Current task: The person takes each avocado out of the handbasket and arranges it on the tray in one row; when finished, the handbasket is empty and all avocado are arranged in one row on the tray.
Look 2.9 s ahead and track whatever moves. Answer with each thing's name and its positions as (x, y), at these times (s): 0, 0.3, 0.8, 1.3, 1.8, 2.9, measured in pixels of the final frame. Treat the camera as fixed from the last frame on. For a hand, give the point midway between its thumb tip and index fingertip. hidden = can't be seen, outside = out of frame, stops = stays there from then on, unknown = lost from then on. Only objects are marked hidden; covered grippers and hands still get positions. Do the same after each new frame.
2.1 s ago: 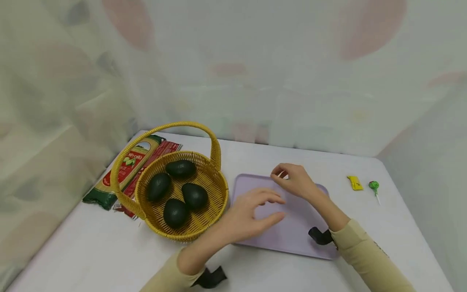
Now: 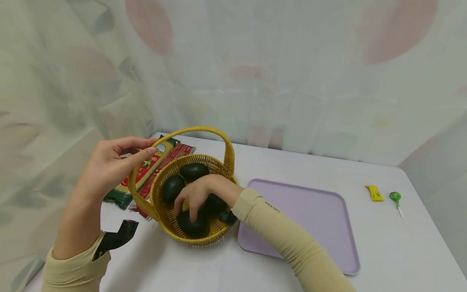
dark green avocado: (193, 224) (195, 226) (195, 227) (195, 227) (197, 225) (223, 199)
left hand: (150, 148) (150, 148) (148, 149) (149, 149) (149, 149) (142, 153)
right hand: (177, 222) (181, 226) (180, 234) (186, 229) (185, 230) (216, 204)

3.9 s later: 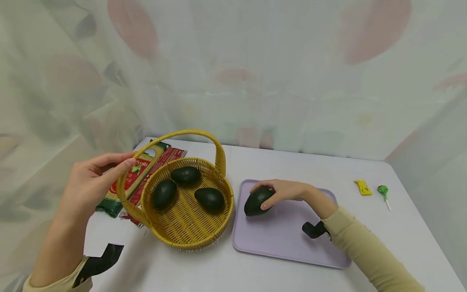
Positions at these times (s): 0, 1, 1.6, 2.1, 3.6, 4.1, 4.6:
right hand: (252, 201) (250, 194) (247, 190) (247, 191) (240, 178) (219, 180) (197, 191)

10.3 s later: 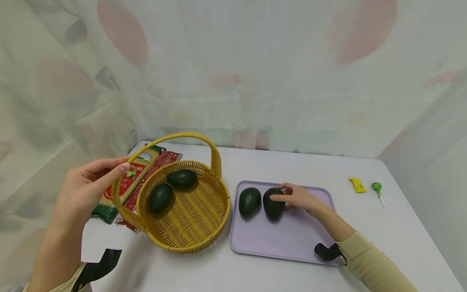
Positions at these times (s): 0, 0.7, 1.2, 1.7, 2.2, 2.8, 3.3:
right hand: (269, 194) (268, 193) (269, 194) (267, 181) (238, 179) (201, 186) (175, 191)

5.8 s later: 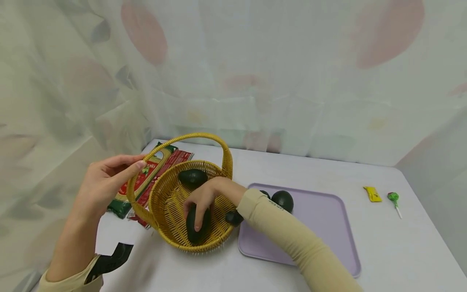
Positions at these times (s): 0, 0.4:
dark green avocado: (198, 224) (204, 213)
right hand: (185, 225) (190, 216)

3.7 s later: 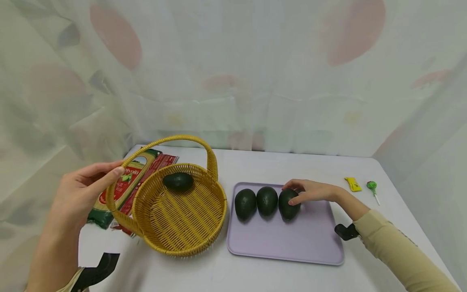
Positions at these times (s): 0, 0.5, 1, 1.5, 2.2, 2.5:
right hand: (282, 197) (281, 194) (275, 177) (249, 178) (186, 181) (172, 179)

